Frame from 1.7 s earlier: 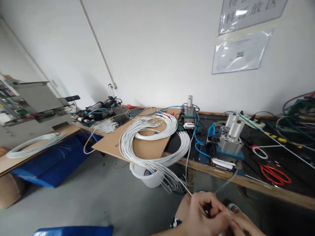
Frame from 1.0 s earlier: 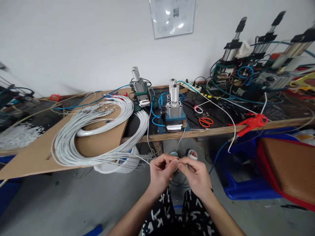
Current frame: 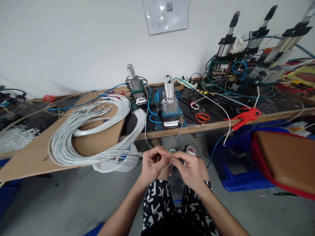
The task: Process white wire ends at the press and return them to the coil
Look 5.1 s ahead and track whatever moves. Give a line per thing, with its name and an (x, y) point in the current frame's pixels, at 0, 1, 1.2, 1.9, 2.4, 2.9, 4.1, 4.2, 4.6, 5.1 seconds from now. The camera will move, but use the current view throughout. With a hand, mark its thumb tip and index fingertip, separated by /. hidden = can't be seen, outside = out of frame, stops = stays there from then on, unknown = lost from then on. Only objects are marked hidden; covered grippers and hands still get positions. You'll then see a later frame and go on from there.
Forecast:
white wire: (140, 155) (142, 156) (143, 156) (176, 152) (179, 147) (180, 154) (175, 148) (175, 148) (176, 152) (175, 153)
left hand: (171, 155)/(169, 159) (171, 153)/(170, 158) (171, 153)/(170, 160) (175, 158)/(176, 167) (176, 154)/(175, 164) (175, 159)/(173, 167) (172, 156)/(175, 157) (172, 156)/(175, 157) (175, 159)/(177, 167) (176, 155)/(176, 169)
right hand: (170, 158)/(167, 163) (170, 156)/(169, 163) (170, 156)/(170, 162) (176, 146)/(173, 147) (186, 142)/(182, 141) (185, 147)/(184, 151) (182, 140)/(178, 142) (182, 140)/(178, 142) (180, 146)/(178, 148) (178, 148)/(176, 151)

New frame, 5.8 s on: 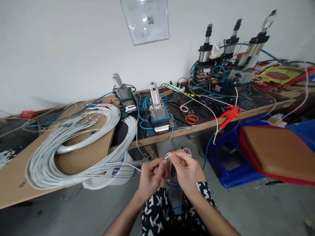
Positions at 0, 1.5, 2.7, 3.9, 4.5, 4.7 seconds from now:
left hand: (167, 160)/(167, 175) (170, 162)/(171, 163) (169, 161)/(172, 169) (171, 160)/(172, 172) (169, 161)/(169, 175) (169, 162)/(169, 175)

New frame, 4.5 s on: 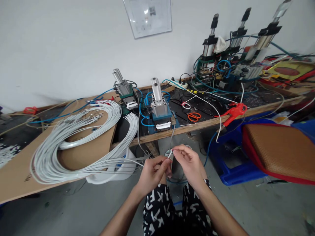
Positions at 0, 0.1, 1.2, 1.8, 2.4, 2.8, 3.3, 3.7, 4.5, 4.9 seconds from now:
white wire: (170, 154) (170, 154) (174, 153) (173, 153) (174, 153) (173, 152) (172, 152) (172, 153) (162, 138) (162, 135)
left hand: (170, 159)/(170, 173) (171, 160)/(170, 173) (173, 158)/(174, 168) (173, 158)/(175, 167) (173, 158)/(176, 167) (173, 158)/(175, 166) (172, 156)/(174, 168) (173, 158)/(172, 170) (164, 142)/(166, 149) (165, 137)/(165, 144)
right hand: (174, 151)/(172, 152) (175, 150)/(173, 152) (179, 149)/(179, 157) (178, 150)/(179, 159) (178, 150)/(179, 159) (178, 149)/(177, 155) (175, 150)/(171, 153) (173, 150)/(171, 154) (184, 158)/(183, 155) (190, 163)/(189, 158)

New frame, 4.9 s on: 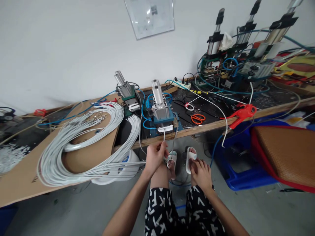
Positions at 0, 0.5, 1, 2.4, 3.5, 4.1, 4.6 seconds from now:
white wire: (164, 138) (163, 138) (164, 137) (163, 136) (169, 149) (170, 150) (165, 162)
left hand: (167, 141)/(168, 148) (167, 140)/(168, 146) (167, 139)/(168, 145) (167, 138)/(168, 145) (168, 156)/(172, 163) (168, 157)/(171, 166) (159, 161)/(165, 157)

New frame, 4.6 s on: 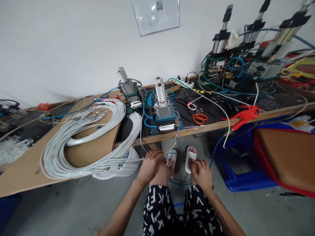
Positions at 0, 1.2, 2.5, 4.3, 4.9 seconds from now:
white wire: hidden hidden hidden (173, 164) (163, 171)
left hand: (159, 159)/(165, 155) (149, 165)/(149, 165) (134, 140)/(134, 139) (169, 172)/(169, 173) (155, 168)/(159, 165)
right hand: (194, 167)/(194, 161) (195, 167)/(194, 161) (193, 170)/(192, 164) (173, 174)/(168, 166) (166, 166)/(161, 172)

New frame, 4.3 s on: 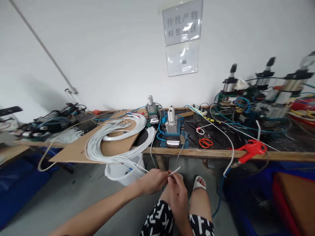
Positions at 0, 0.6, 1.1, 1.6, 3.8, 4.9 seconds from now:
white wire: (172, 172) (162, 172) (163, 170) (160, 176) hidden hidden
left hand: (168, 179)/(168, 181) (157, 167)/(161, 168) (164, 163)/(166, 165) (156, 183)/(156, 180) (158, 181)/(159, 184) (146, 142)/(147, 139)
right hand: (170, 179)/(168, 173) (165, 168)/(161, 175) (161, 171)/(158, 178) (160, 170)/(159, 179) (193, 197)/(192, 195) unknown

